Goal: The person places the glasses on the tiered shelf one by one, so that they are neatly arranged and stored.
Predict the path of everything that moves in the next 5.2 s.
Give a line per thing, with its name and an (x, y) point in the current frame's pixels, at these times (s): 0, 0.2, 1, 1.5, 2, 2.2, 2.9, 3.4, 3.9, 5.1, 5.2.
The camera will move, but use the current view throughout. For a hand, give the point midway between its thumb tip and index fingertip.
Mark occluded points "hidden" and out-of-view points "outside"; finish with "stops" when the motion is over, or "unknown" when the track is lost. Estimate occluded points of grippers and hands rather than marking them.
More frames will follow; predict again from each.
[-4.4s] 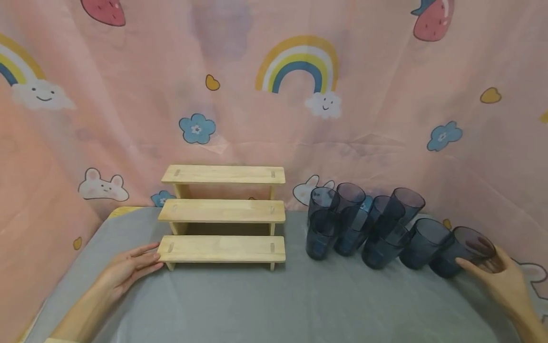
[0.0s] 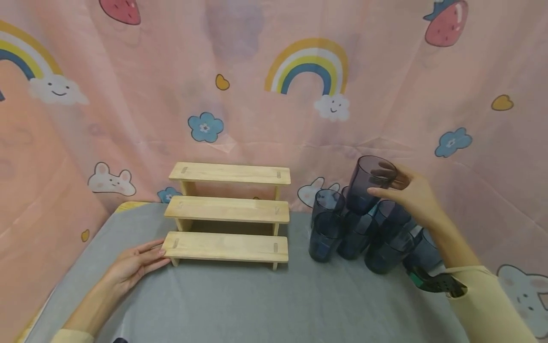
dark purple translucent glass: (370, 184) (362, 178) (303, 165) (274, 162) (237, 158) (221, 153) (188, 150) stops
right hand: (380, 173) (373, 168) (313, 156) (284, 152) (247, 148) (230, 143) (200, 138) (213, 138) (258, 154) (350, 187) (359, 188)

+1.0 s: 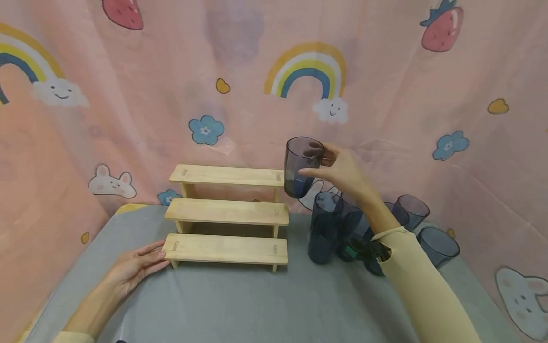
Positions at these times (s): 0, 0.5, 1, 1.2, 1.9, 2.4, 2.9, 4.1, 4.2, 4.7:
dark purple translucent glass: (302, 167) (273, 164) (237, 160) (221, 156) (189, 152) stops
right hand: (313, 158) (284, 155) (247, 150) (231, 146) (201, 140) (214, 141) (258, 157) (349, 189) (358, 190) (408, 198)

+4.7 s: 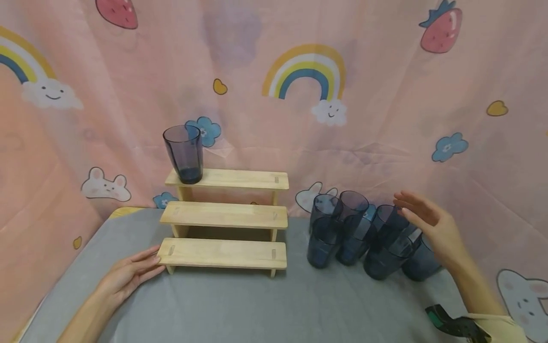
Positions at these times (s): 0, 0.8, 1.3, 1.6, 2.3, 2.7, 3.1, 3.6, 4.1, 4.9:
dark purple translucent glass: (420, 262) (420, 262) (420, 262) (432, 252) (430, 250) (436, 249) (446, 243) (454, 225) (438, 211) (390, 191)
right hand: (408, 200) (456, 227) (454, 240) (445, 245) (441, 245) (450, 242) (461, 234) (469, 218) (452, 202) (400, 181)

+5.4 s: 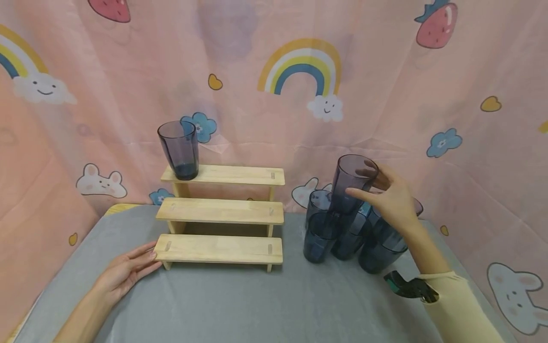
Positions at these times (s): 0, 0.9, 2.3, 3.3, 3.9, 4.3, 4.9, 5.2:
dark purple translucent glass: (352, 184) (293, 169) (229, 151) stops
right hand: (362, 174) (305, 160) (239, 139) (257, 151) (281, 175) (306, 190) (338, 204) (358, 208)

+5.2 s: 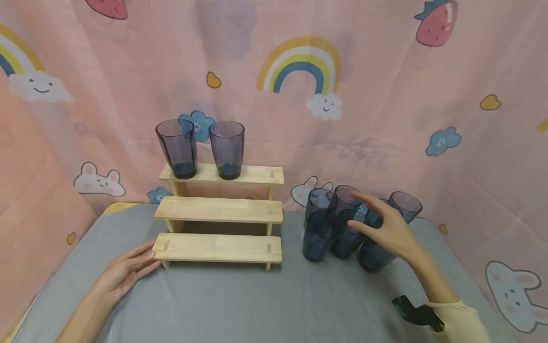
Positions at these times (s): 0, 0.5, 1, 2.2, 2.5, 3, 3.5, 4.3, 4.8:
dark purple translucent glass: (376, 254) (376, 254) (376, 254) (383, 247) (382, 247) (383, 248) (392, 240) (397, 206) (360, 189)
right hand: (357, 206) (390, 220) (398, 230) (397, 235) (396, 235) (397, 238) (408, 228) (411, 195) (375, 178)

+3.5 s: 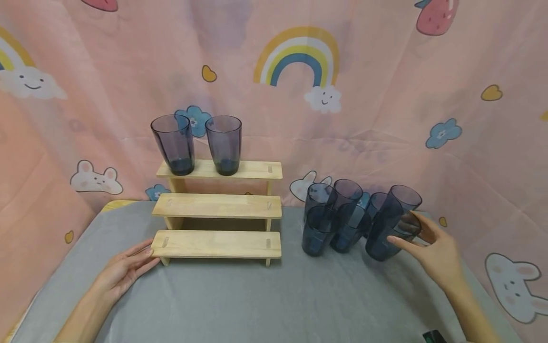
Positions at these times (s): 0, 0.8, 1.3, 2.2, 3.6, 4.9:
dark purple translucent glass: (391, 235) (398, 201) (361, 185) (298, 157) (271, 147) (271, 147)
right hand: (408, 222) (411, 189) (374, 173) (310, 143) (287, 132) (366, 185)

